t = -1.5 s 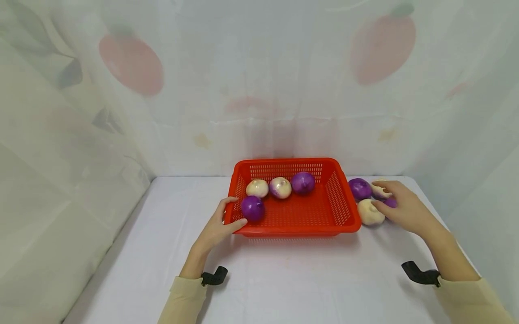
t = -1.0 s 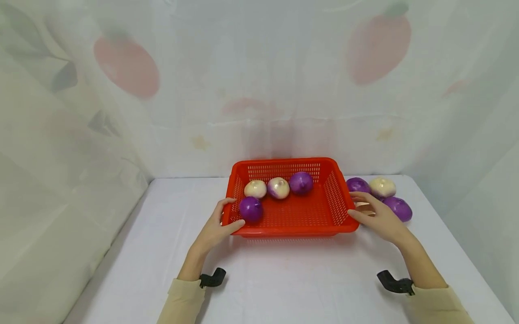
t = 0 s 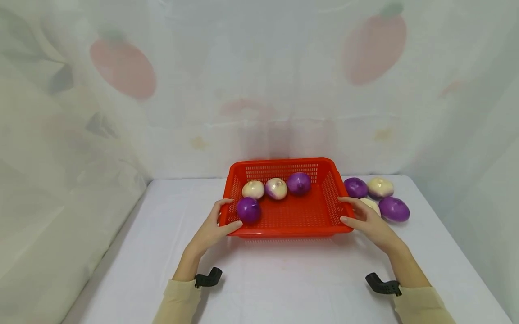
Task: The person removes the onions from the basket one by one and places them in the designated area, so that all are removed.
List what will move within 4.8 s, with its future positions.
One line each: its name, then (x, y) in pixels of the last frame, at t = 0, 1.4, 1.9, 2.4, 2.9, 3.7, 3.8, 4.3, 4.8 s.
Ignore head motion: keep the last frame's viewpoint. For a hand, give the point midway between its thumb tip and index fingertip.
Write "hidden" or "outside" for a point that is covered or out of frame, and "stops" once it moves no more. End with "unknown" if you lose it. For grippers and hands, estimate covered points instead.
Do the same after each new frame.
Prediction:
small purple onion: (248, 210) (248, 210) (251, 212) (252, 211) (255, 206) (227, 185) (224, 183) (213, 181) (217, 188)
left hand: (230, 212) (250, 207) (256, 217) (256, 217) (257, 211) (229, 186) (226, 184) (214, 182) (219, 189)

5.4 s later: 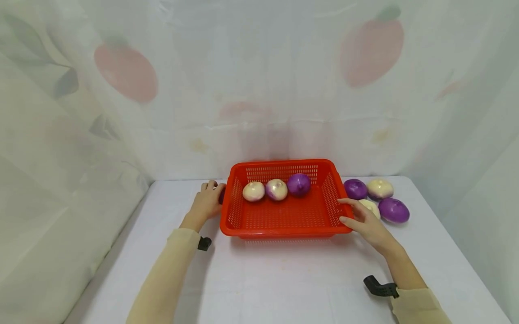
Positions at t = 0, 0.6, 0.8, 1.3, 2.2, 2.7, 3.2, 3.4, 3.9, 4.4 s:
white onion: (253, 192) (253, 192) (253, 192) (253, 192) (253, 192) (253, 192) (255, 191) (256, 191) (256, 189) (258, 181)
left hand: (221, 196) (210, 185) (206, 181) (218, 174) (244, 164) (254, 172) (259, 184) (259, 188) (258, 186) (259, 182)

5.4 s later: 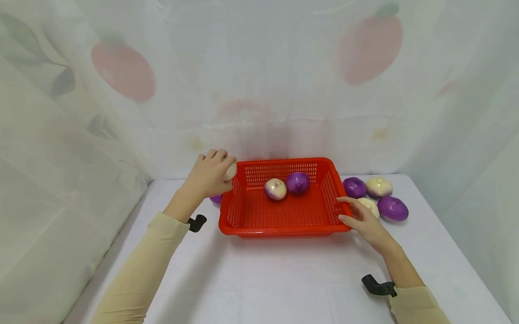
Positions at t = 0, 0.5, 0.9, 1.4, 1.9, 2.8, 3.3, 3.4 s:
white onion: (227, 170) (206, 175) (199, 184) (199, 196) (199, 196) (196, 196) stops
left hand: (226, 172) (205, 177) (198, 185) (199, 197) (198, 189) (232, 168) (249, 162) (253, 162)

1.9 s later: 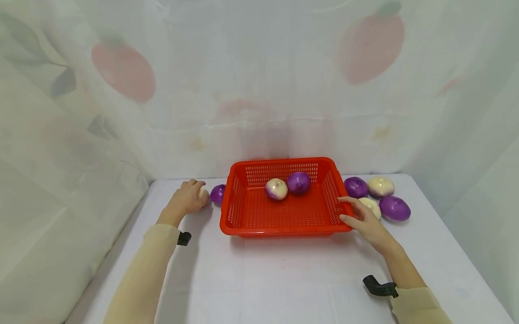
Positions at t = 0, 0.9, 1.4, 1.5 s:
left hand: (198, 189) (233, 168) (250, 162) (254, 161)

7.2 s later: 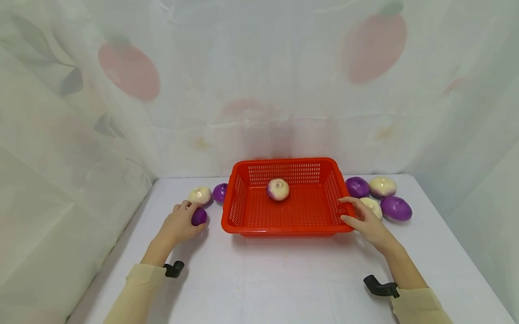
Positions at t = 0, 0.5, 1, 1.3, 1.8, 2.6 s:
left hand: (196, 215) (195, 215) (195, 212) (201, 199) (227, 189) (266, 180)

